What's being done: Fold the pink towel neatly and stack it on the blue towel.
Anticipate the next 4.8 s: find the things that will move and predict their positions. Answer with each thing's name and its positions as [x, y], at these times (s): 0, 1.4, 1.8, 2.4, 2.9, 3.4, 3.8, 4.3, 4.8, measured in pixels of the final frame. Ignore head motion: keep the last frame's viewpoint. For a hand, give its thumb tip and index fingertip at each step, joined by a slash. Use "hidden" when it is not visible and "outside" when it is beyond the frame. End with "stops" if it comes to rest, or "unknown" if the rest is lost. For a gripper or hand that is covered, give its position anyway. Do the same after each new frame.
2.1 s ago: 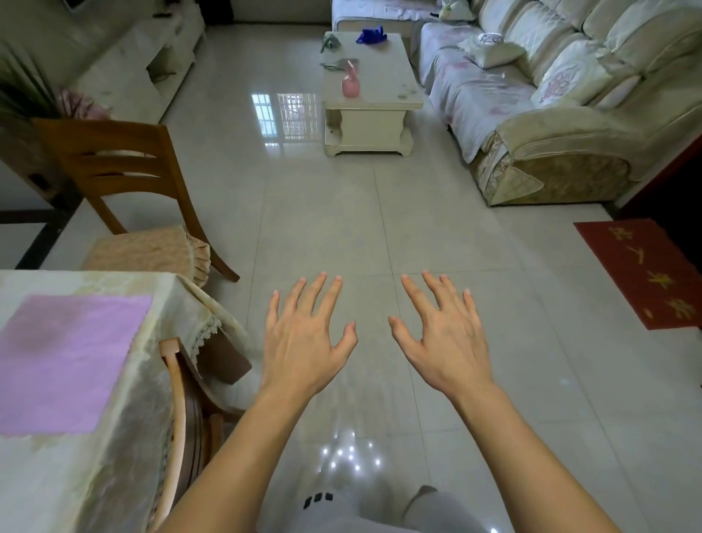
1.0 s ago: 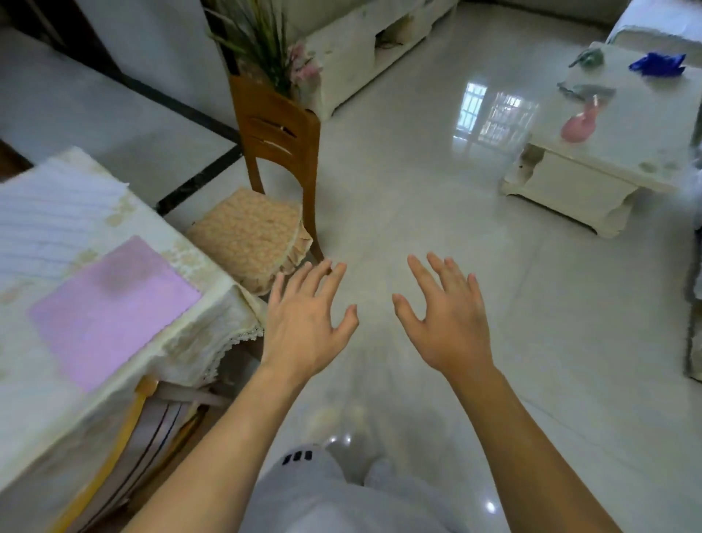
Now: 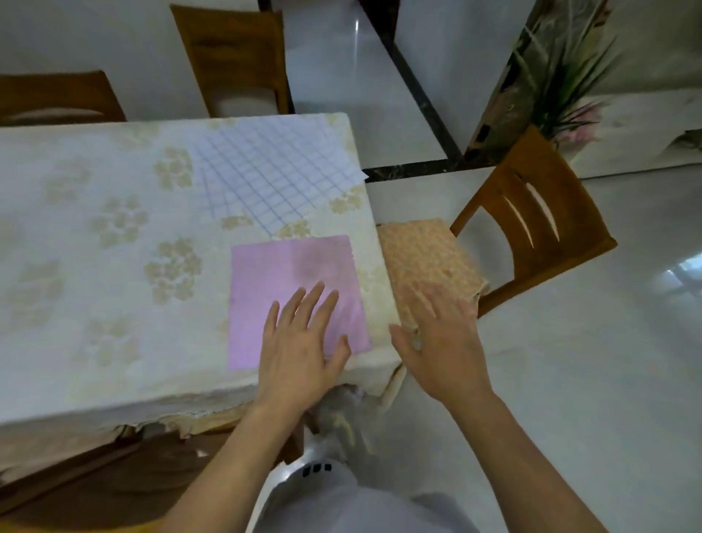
pink towel: [294, 295] [294, 295] [294, 295] [296, 297] [296, 297] [297, 301] [305, 329] [303, 326] [305, 315]
left hand: [342, 336]/[331, 297] [250, 366]/[251, 346] [253, 364]/[255, 352] [256, 359]/[254, 353] [260, 350]/[252, 345] [249, 369]/[241, 365] [257, 400]/[251, 402] [252, 392]/[246, 397] [242, 314]/[237, 319]
right hand: [395, 321]/[408, 287] [341, 346]/[338, 332] [345, 352]/[342, 345] [344, 346]/[349, 351] [349, 341]/[351, 343] [368, 344]/[366, 347] [386, 359]/[387, 366] [385, 341]/[387, 349] [363, 285]/[360, 290]

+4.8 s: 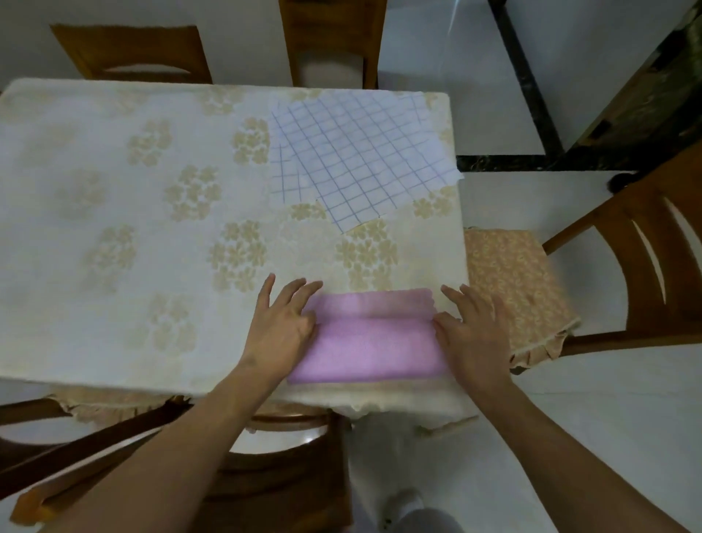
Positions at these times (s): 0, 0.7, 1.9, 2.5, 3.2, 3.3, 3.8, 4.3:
pink towel: [371, 337] [365, 333] [360, 331] [360, 328] [358, 334] stops
left hand: [304, 328]/[298, 335] [300, 298]/[298, 302] [296, 296]/[292, 292] [350, 326]/[337, 294] [333, 333]/[315, 298] [325, 332]/[306, 298] [332, 328]/[325, 292] [406, 303]/[414, 293]
right hand: [449, 321]/[444, 326] [428, 296]/[424, 296] [416, 284]/[416, 286] [364, 321]/[381, 290] [378, 325]/[399, 289] [382, 325]/[402, 288] [395, 326]/[412, 296] [448, 358]/[458, 356]

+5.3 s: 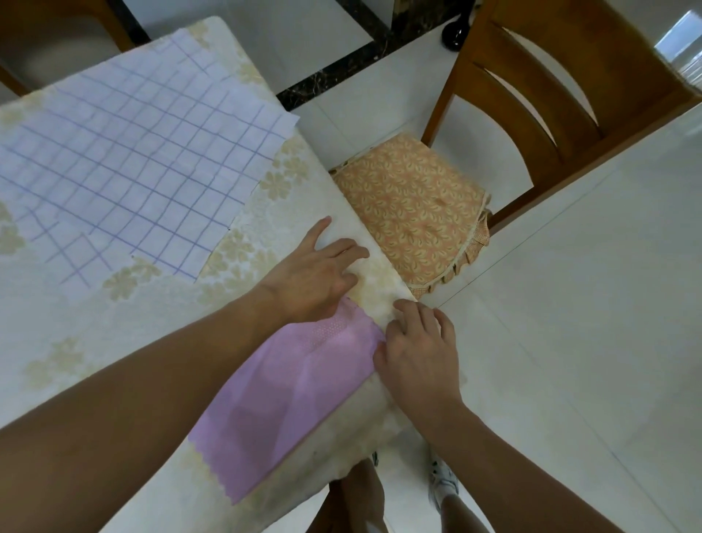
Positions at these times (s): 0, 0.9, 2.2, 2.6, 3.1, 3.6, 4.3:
pink towel: [287, 393] [281, 392] [286, 393] [289, 379] stops
left hand: [333, 292]/[332, 286] [324, 291]/[316, 291] [250, 352]/[248, 360] [213, 389]/[212, 398] [207, 401]/[201, 406] [190, 419]/[193, 414] [276, 403]/[234, 373]
right hand: [395, 343]/[399, 344] [386, 339]/[391, 346] [315, 424]/[334, 424] [279, 464]/[290, 464] [263, 484]/[274, 478] [260, 478]/[270, 465] [286, 391]/[279, 336]

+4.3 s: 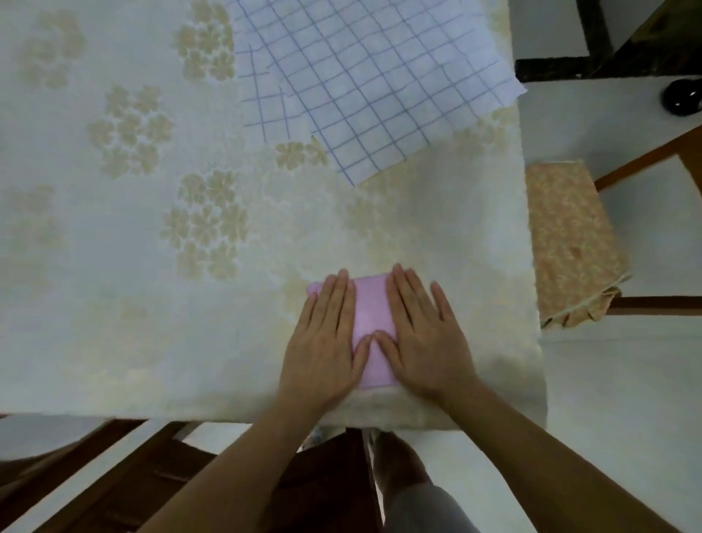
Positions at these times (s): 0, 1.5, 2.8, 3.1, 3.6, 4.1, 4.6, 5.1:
pink towel: [371, 324] [369, 333] [374, 325] [370, 330] [224, 425] outside outside outside
left hand: [368, 333]/[345, 286] [317, 345]/[309, 346] [332, 315]/[334, 329] [322, 311]/[330, 326] [128, 463]/[157, 455] outside outside outside
right hand: [380, 330]/[398, 280] [420, 316]/[427, 328] [414, 289]/[419, 310] [403, 282]/[408, 295] [256, 339]/[270, 354] outside outside outside

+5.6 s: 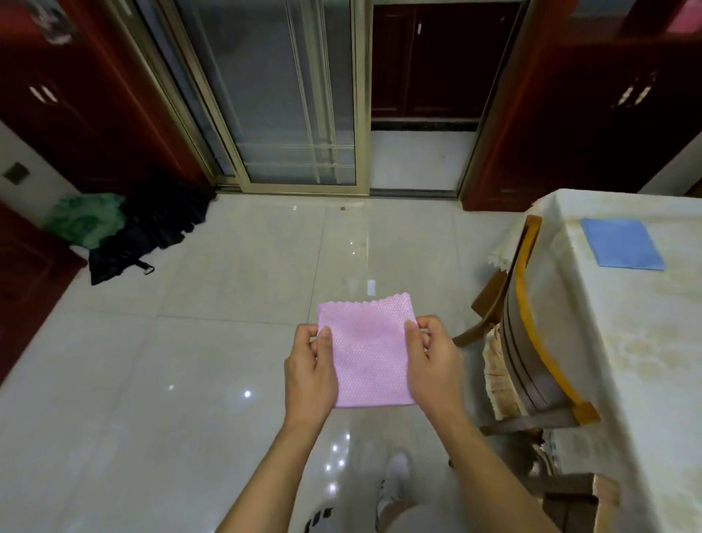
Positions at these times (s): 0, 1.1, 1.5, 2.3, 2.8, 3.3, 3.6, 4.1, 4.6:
pink towel: [369, 353] [395, 190] [383, 142] [487, 115] [573, 125] [633, 166] [649, 191] [642, 227] [637, 229]
left hand: [324, 330]/[329, 349] [365, 181]/[367, 192] [361, 136]/[361, 148] [469, 111]/[468, 118] [556, 119]/[549, 128] [620, 162]/[612, 166] [639, 189]/[631, 187] [634, 221]/[628, 218] [633, 220]/[626, 219]
right hand: [411, 323]/[409, 333] [428, 186]/[426, 193] [416, 146]/[413, 153] [517, 130]/[509, 136] [601, 148]/[590, 152] [659, 196]/[644, 199] [671, 224]/[658, 227] [660, 256]/[646, 264] [653, 261]/[645, 266]

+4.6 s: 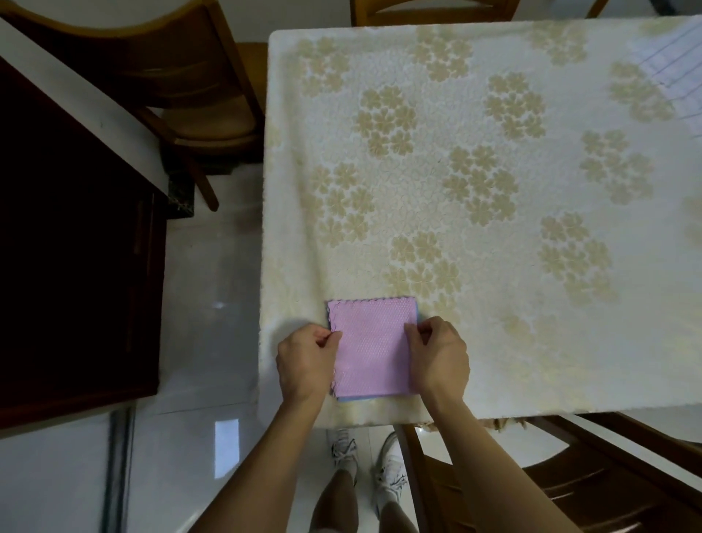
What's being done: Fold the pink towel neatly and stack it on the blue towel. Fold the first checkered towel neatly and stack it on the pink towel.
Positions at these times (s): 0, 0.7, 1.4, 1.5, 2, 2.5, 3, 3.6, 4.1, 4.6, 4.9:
pink towel: [373, 347] [390, 367] [390, 367] [390, 367] [390, 367] [390, 367] hidden hidden hidden hidden hidden
left hand: [336, 332]/[332, 339] [338, 309]/[317, 286] [550, 266]/[511, 101] [602, 288]/[564, 112] outside outside unknown
right hand: [413, 324]/[418, 333] [423, 303]/[439, 285] outside outside outside unknown

